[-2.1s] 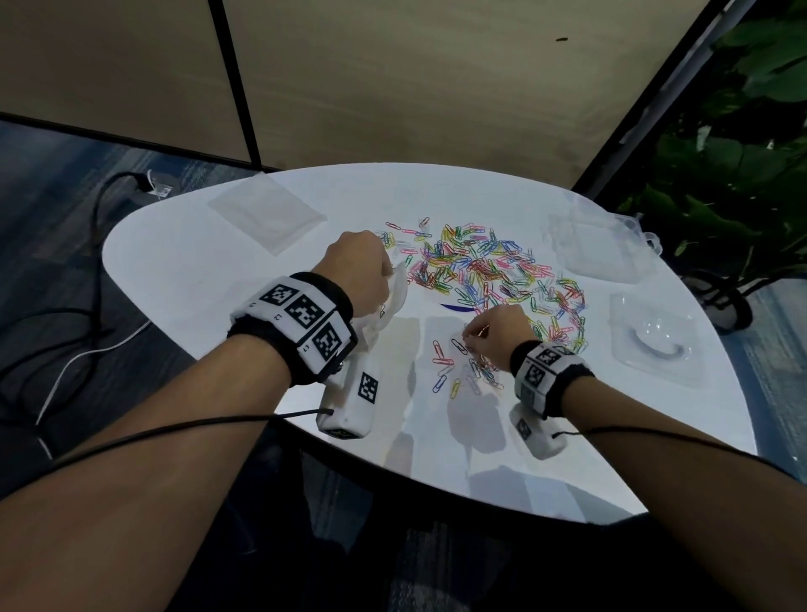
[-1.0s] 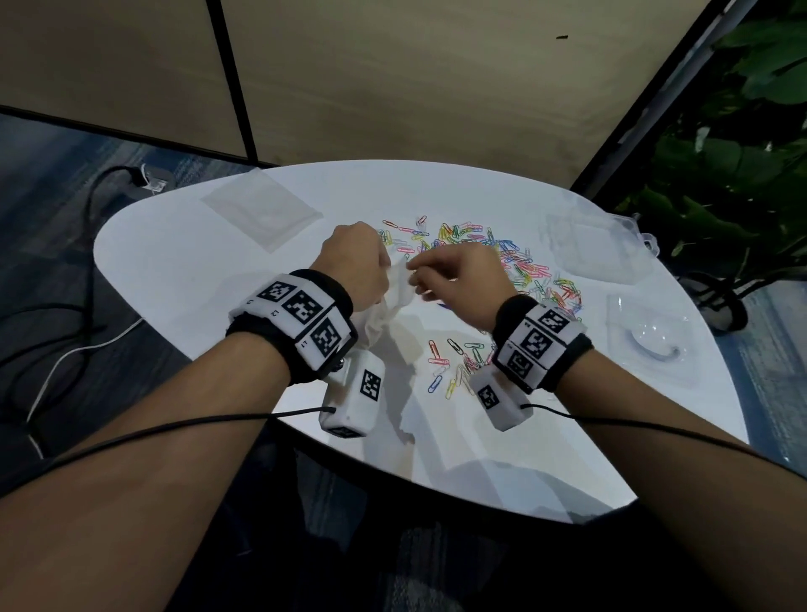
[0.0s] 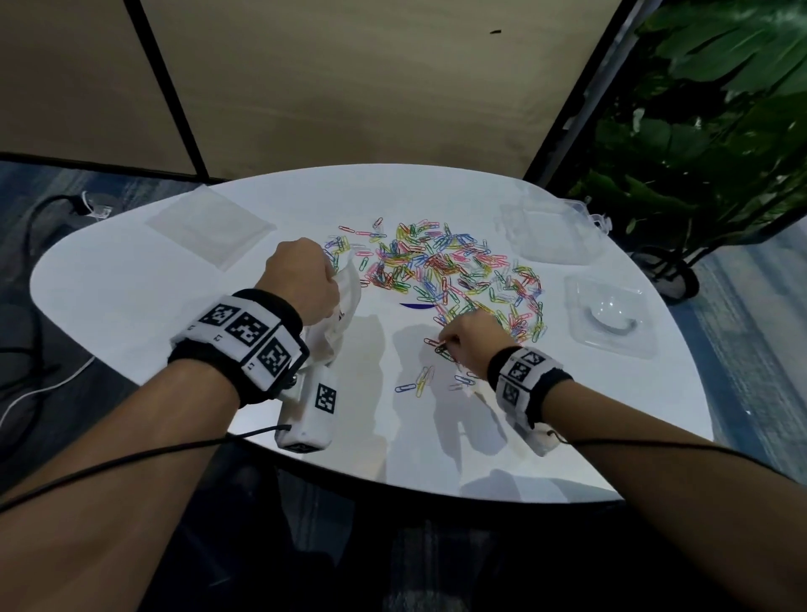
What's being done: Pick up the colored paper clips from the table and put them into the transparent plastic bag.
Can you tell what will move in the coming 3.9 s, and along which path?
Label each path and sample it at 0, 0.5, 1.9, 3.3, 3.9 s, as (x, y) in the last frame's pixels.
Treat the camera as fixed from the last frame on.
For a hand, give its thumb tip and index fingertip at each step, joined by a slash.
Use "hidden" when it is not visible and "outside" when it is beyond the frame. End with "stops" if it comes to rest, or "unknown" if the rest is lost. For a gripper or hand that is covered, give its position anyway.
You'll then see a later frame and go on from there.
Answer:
transparent plastic bag: (337, 313) (359, 312) (348, 322) (375, 325) (366, 316)
left hand: (321, 282)/(334, 292) (345, 287)/(359, 292) (323, 284)/(340, 282) (363, 290)/(376, 300) (348, 293)/(366, 287)
right hand: (451, 336)/(442, 340) (390, 271)/(392, 264) (407, 361)/(389, 363) (389, 292)/(386, 281) (414, 277)/(383, 279)

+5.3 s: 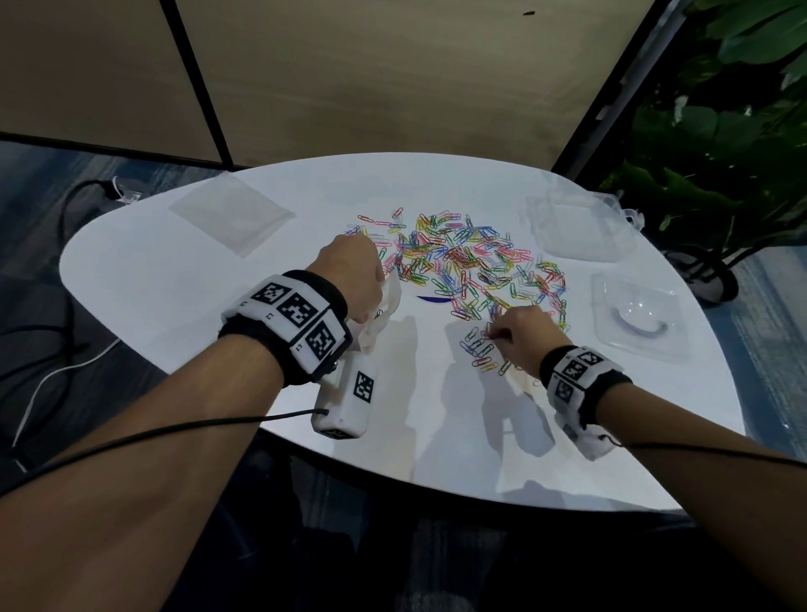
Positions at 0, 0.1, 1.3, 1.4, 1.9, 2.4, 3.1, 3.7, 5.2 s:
transparent plastic bag: (380, 314) (379, 313) (385, 327) (387, 325) (390, 309) (385, 311) (393, 310) (389, 330) (376, 316)
left hand: (361, 295)/(378, 294) (363, 297)/(383, 294) (379, 271)/(397, 276) (378, 273)/(395, 275) (368, 284)/(388, 280) (362, 279)/(380, 276) (376, 280)/(393, 280) (391, 274)/(410, 281) (354, 276)/(374, 277)
right hand: (497, 337)/(491, 339) (504, 327)/(500, 324) (414, 291)/(393, 294) (415, 293)/(391, 294) (523, 399)/(550, 342) (493, 329)/(492, 326) (489, 265)/(483, 265) (415, 295)/(409, 301) (456, 312)/(459, 286)

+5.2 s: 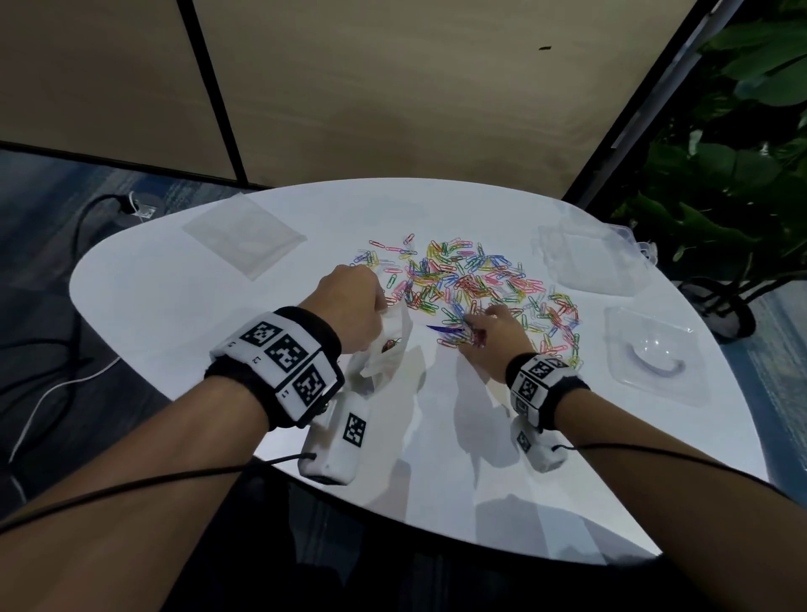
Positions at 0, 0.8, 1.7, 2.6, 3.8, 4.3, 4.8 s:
transparent plastic bag: (385, 350) (390, 349) (385, 348) (386, 346) (387, 339) (394, 340) (407, 341)
left hand: (364, 309)/(384, 309) (373, 313)/(395, 319) (373, 305)/(391, 306) (374, 310)/(384, 311) (371, 302)/(391, 302) (382, 301)/(400, 300) (396, 308)/(414, 308)
right hand: (465, 344)/(469, 316) (413, 306)/(406, 305) (479, 369)/(453, 345) (419, 282)/(414, 280) (470, 342)/(466, 319) (512, 363)/(499, 338) (533, 354)/(529, 351)

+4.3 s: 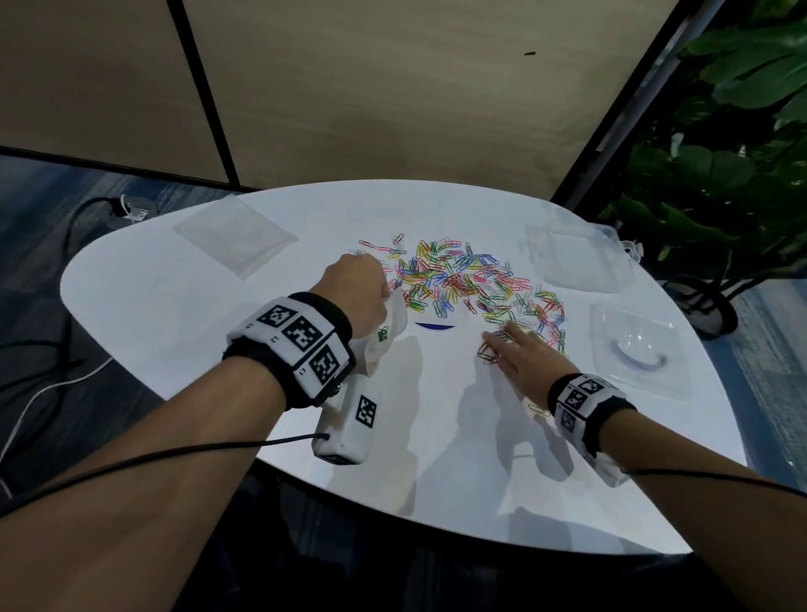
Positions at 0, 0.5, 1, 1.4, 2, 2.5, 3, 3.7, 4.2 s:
transparent plastic bag: (382, 334) (395, 335) (410, 349) (409, 337) (411, 338) (416, 341) (407, 351) (421, 335) (414, 339)
left hand: (370, 296)/(388, 296) (384, 302)/(402, 303) (412, 307)/(428, 312) (400, 301)/(408, 301) (400, 304)/(409, 303) (403, 309)/(421, 304) (406, 314)/(424, 316) (408, 316)/(417, 311) (400, 309)/(408, 308)
right hand: (500, 358)/(487, 334) (521, 349)/(516, 346) (434, 313)/(431, 307) (469, 328)/(458, 319) (525, 358)/(517, 352) (518, 314)/(520, 316) (425, 324)/(422, 316) (479, 320)/(464, 301) (497, 376)/(534, 346)

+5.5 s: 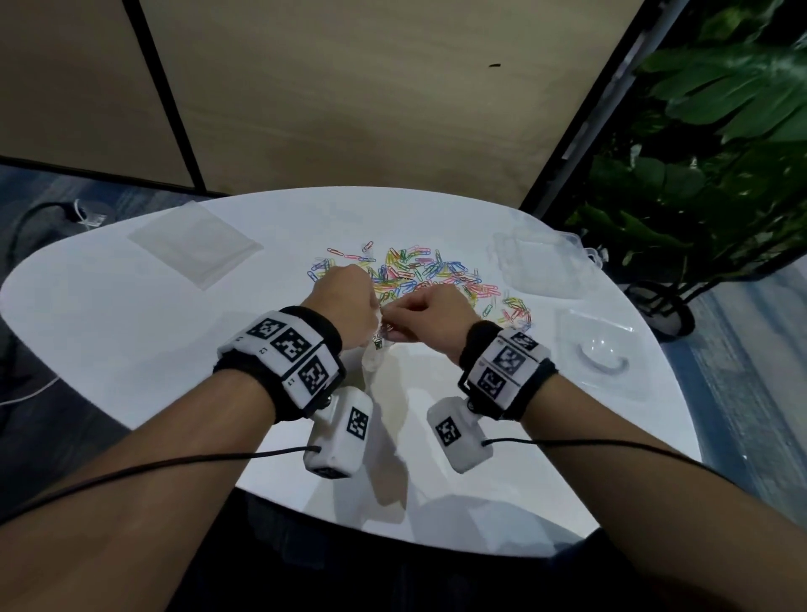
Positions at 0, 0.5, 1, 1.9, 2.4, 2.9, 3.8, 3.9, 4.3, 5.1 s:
transparent plastic bag: (373, 352) (372, 339) (365, 341) (366, 344) (361, 354) (370, 340) (369, 339) (370, 338) (363, 347) (357, 333)
left hand: (365, 310)/(377, 312) (358, 301)/(372, 302) (354, 303)/(369, 306) (353, 304)/(363, 303) (359, 306)/(380, 309) (354, 304)/(372, 305) (354, 304)/(372, 304) (356, 305)/(373, 305) (355, 302)/(373, 305) (338, 298)/(357, 297)
right hand: (385, 313)/(383, 319) (483, 322)/(496, 301) (473, 337)/(454, 316) (394, 293)/(388, 287) (381, 322)/(368, 326) (438, 303)/(434, 291) (453, 327)/(455, 329) (452, 311)/(454, 311) (382, 315)/(376, 313) (478, 298)/(496, 288)

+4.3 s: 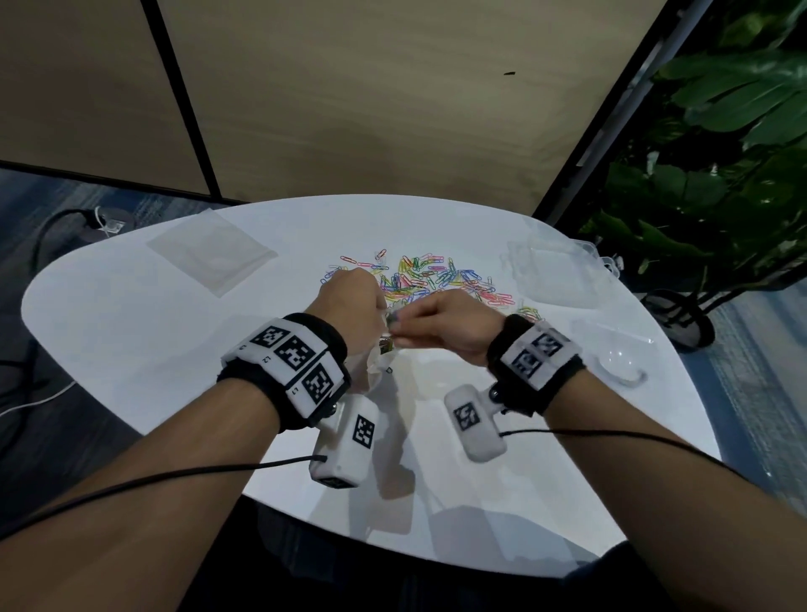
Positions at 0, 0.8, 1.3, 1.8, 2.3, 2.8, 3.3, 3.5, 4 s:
transparent plastic bag: (377, 357) (371, 343) (374, 344) (376, 342) (362, 363) (361, 345) stops
left hand: (370, 312)/(388, 315) (352, 307)/(372, 307) (356, 307)/(374, 305) (357, 307)/(376, 307) (362, 310)/(382, 311) (341, 308)/(364, 306) stops
right hand: (397, 326)/(391, 323) (491, 307)/(510, 297) (480, 317)/(485, 316) (415, 296)/(406, 291) (382, 338)/(369, 338) (472, 361)/(485, 315) (454, 323)/(430, 301) (459, 318)/(446, 317) (421, 296)/(412, 288)

